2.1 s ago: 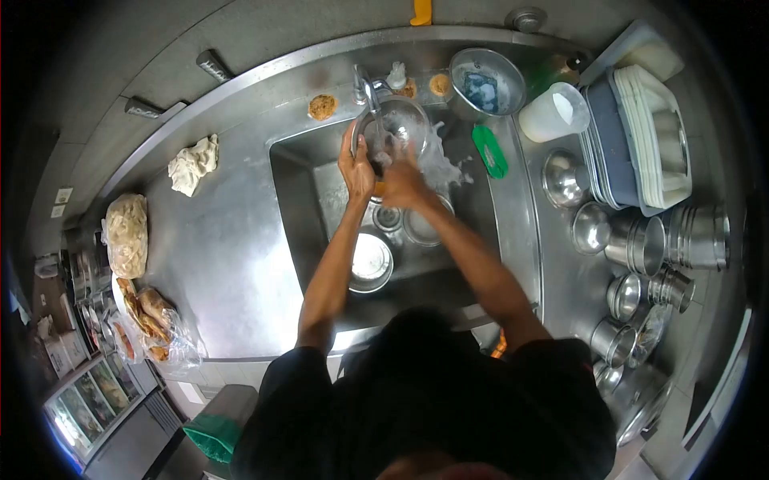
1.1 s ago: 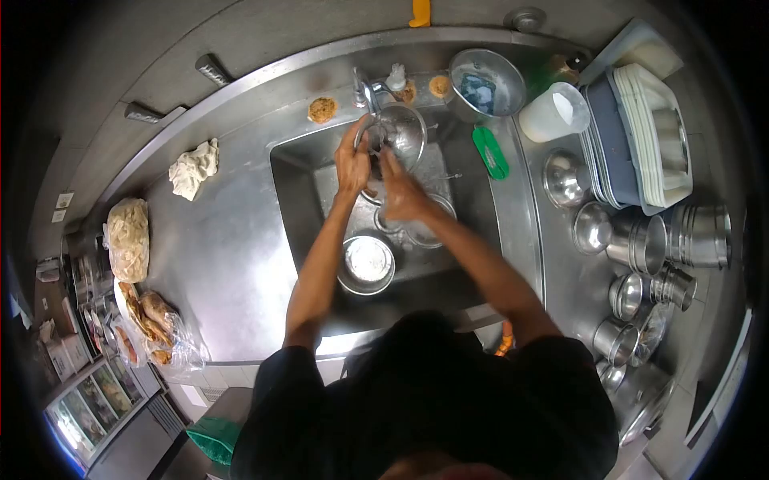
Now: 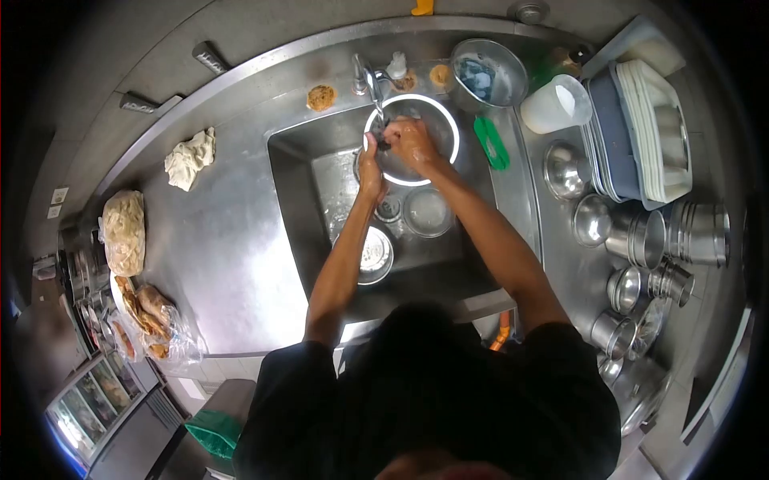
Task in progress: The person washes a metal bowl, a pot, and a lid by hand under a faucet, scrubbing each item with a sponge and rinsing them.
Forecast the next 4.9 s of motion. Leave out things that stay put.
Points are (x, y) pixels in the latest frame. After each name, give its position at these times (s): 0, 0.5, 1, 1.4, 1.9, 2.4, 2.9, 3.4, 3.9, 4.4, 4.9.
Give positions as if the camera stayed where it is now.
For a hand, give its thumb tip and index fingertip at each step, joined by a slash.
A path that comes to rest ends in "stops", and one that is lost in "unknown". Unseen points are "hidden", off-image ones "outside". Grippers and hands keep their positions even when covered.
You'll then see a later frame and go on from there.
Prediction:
dark scouring sponge: (384, 134) (377, 135) (396, 124) (393, 166) (406, 185) (418, 202) (428, 217) (446, 247) (423, 148) (404, 153) (453, 237)
steel bowl: (412, 140) (409, 146) (392, 147) (391, 148) (392, 146) (393, 143) (399, 130) (410, 144) (400, 142) (393, 146) (417, 174)
left hand: (364, 130)/(385, 131) (367, 142)/(382, 140) (360, 131)/(360, 120) (362, 138)/(365, 136) (350, 130)/(372, 130) (350, 106)/(382, 116) (415, 125)/(409, 115) (380, 184)/(397, 176) (383, 181)/(393, 176) (369, 180)/(384, 180) (404, 104)/(401, 112)
right hand: (391, 134)/(387, 134) (385, 142)/(385, 142) (415, 157)/(396, 128) (409, 199)/(389, 162) (405, 125)/(401, 127) (371, 141)/(370, 120) (430, 200)/(425, 198) (446, 241)/(446, 233) (425, 153)/(427, 139) (412, 165)/(404, 160) (453, 225)/(448, 224)

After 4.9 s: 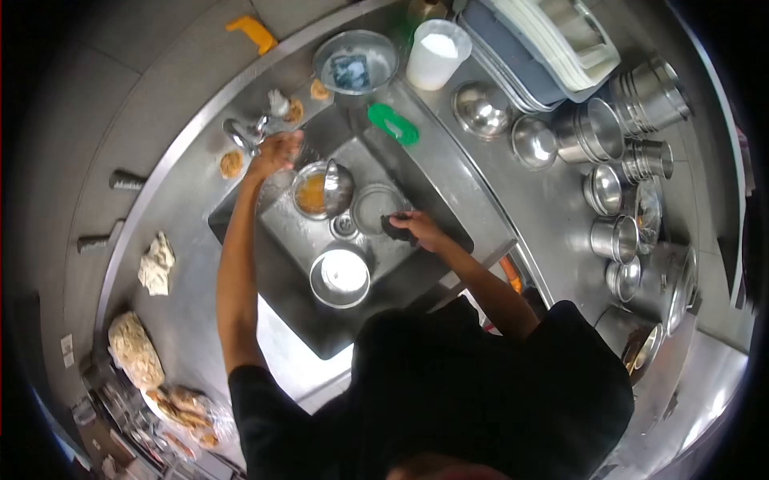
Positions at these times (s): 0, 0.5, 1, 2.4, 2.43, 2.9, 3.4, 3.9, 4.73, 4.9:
dark scouring sponge: (398, 227) (421, 239) (403, 239) (407, 198) (399, 189) (366, 188) (327, 188) (286, 189) (305, 200) (334, 224)
steel bowl: (335, 188) (322, 187) (309, 167) (531, 146) stops
steel bowl: (311, 192) (311, 192) (311, 192) (313, 191) (313, 192) (274, 174) (287, 176) (306, 167) (303, 161) (304, 137)
left hand: (294, 134)/(298, 140) (332, 212)/(326, 207) (283, 140)/(289, 159) (326, 195)/(325, 199) (321, 190)/(322, 194) (231, 182)/(252, 162) (250, 176)/(262, 171) (262, 179)/(285, 167) (278, 163)/(275, 144) (297, 152)/(324, 129)
right hand: (391, 216)/(388, 217) (417, 239)/(417, 235) (399, 229)/(395, 226) (397, 193)/(398, 180) (387, 187)/(387, 174) (292, 146)/(286, 148) (292, 153)/(290, 161) (285, 192)/(274, 184) (306, 209)/(299, 196) (337, 221)/(334, 217)

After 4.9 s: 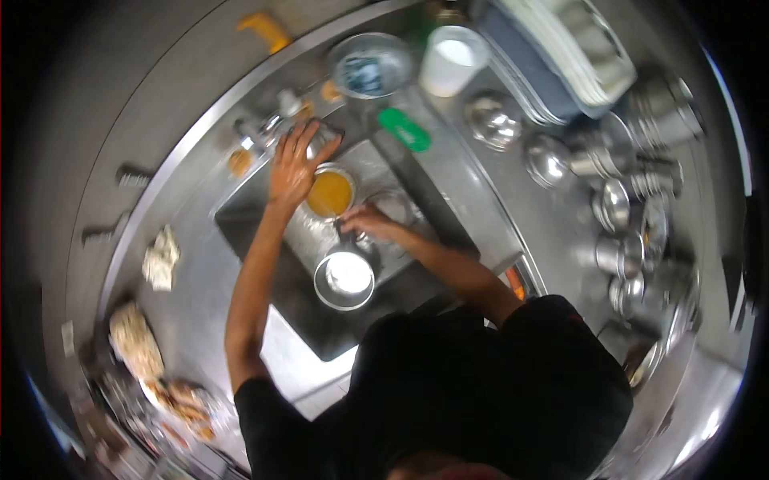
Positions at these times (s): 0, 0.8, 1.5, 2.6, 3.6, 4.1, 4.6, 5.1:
dark scouring sponge: (344, 228) (388, 246) (382, 198) (337, 244) (309, 220) (298, 210) (342, 229) (380, 246)
steel bowl: (317, 140) (549, 159) stops
steel bowl: (329, 192) (329, 192) (324, 204) (331, 312) (305, 187) (315, 184) (314, 179) (325, 159)
left hand: (309, 156)/(338, 134) (382, 211)/(379, 198) (316, 202)/(318, 203) (297, 304)/(319, 300) (262, 184)/(282, 174) (272, 190)/(288, 177) (287, 187)/(278, 172) (311, 159)/(327, 135)
right hand: (346, 226)/(344, 221) (390, 232)/(382, 234) (388, 181)/(378, 186) (326, 243)/(320, 242) (297, 151)/(297, 140) (293, 206)/(292, 203) (328, 192)/(321, 190) (380, 246)/(378, 235)

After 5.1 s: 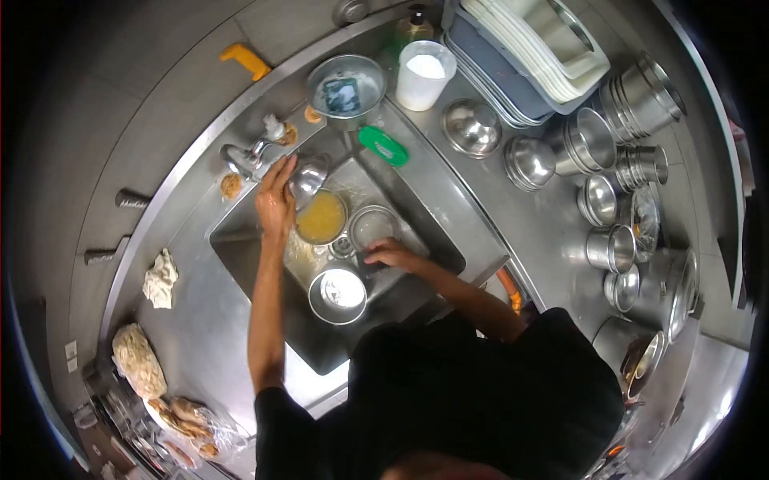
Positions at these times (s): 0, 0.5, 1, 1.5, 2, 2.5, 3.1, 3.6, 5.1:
dark scouring sponge: (367, 259) (408, 268) (408, 256) (380, 246) (325, 188) (282, 192) (291, 170) (291, 144) (283, 213)
steel bowl: (306, 179) (527, 161) stops
steel bowl: (321, 217) (321, 217) (319, 216) (321, 212) (297, 207) (295, 215) (290, 209) (283, 202) (271, 188)
left hand: (293, 180)/(306, 157) (463, 174)/(471, 163) (324, 202)/(302, 207) (331, 209)/(319, 212) (288, 198)/(294, 204) (260, 193)/(283, 203) (247, 196)/(270, 203) (268, 211)/(272, 192) (257, 189)/(254, 179)
right hand: (366, 259)/(364, 250) (392, 250)/(388, 242) (409, 252)/(401, 244) (383, 242)/(374, 234) (330, 196)/(320, 176) (286, 189)/(280, 179) (279, 178)/(282, 175) (279, 170)/(274, 157) (287, 220)/(283, 207)

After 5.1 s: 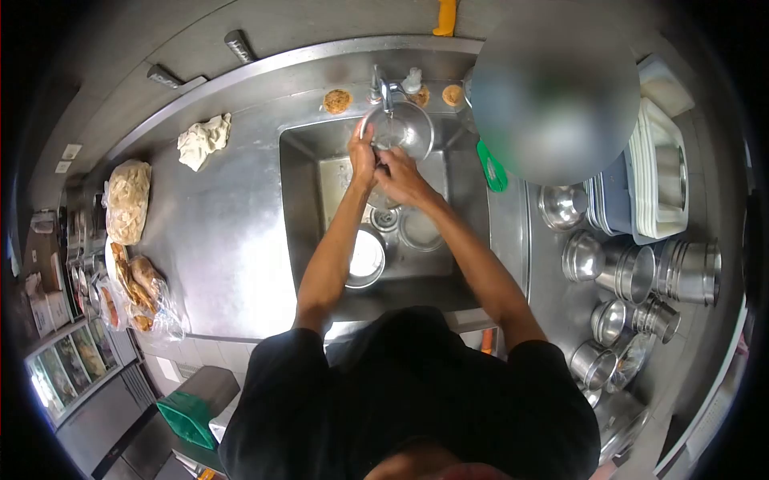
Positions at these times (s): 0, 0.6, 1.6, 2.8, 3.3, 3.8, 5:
dark scouring sponge: (380, 160) (433, 161) hidden hidden hidden (378, 178) (415, 235)
steel bowl: (398, 133) (401, 140) (597, 261) (584, 257) stops
steel bowl: (386, 194) (386, 194) (386, 194) (386, 151) (377, 160) (385, 148) (404, 137)
left hand: (370, 122)/(372, 112) (382, 104)/(394, 111) (593, 245)/(589, 248) (373, 113)/(384, 134) (354, 127)/(369, 144) (355, 137)/(376, 137) (404, 143)/(432, 134)
right hand: (381, 168)/(383, 155) (435, 138)/(428, 149) (436, 262)/(445, 246) (389, 132)/(392, 114) (365, 149)/(371, 125) (372, 189)/(371, 171) (423, 238)/(412, 227)

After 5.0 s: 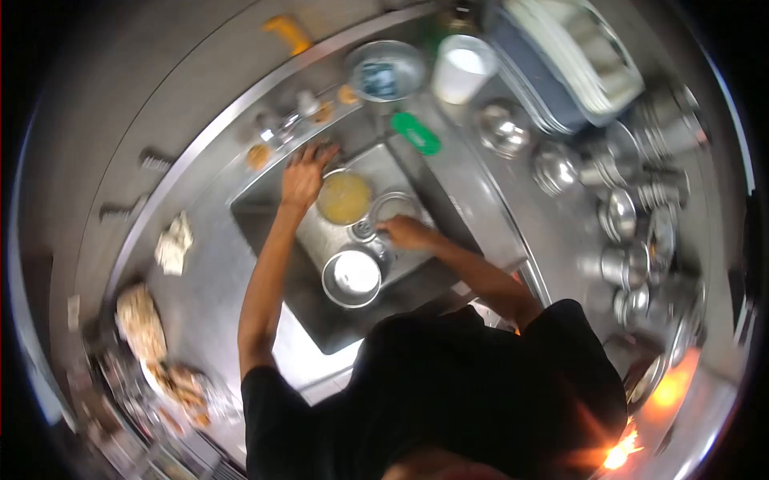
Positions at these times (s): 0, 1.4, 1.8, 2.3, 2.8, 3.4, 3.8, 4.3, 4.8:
dark scouring sponge: (382, 234) (432, 249) (393, 219) hidden hidden (302, 204) (319, 186) (343, 163) (413, 254)
steel bowl: (320, 156) (557, 168) stops
steel bowl: (344, 197) (345, 200) (334, 196) (312, 179) (325, 188) (313, 170) (304, 166) (309, 170) (414, 164)
left hand: (319, 162)/(338, 140) (344, 190)/(351, 190) (340, 185)/(327, 191) (278, 168)/(298, 171) (293, 176)/(307, 184) (278, 182)/(290, 181) (291, 180)/(269, 166) (273, 161)/(302, 157) (413, 123)/(410, 135)
right hand: (390, 233)/(376, 227) (423, 247)/(422, 246) (393, 209)/(389, 206) (308, 141)/(300, 136) (319, 157)/(322, 160) (330, 224)/(303, 194) (315, 205)/(303, 195) (324, 167)/(324, 162) (404, 251)/(408, 244)

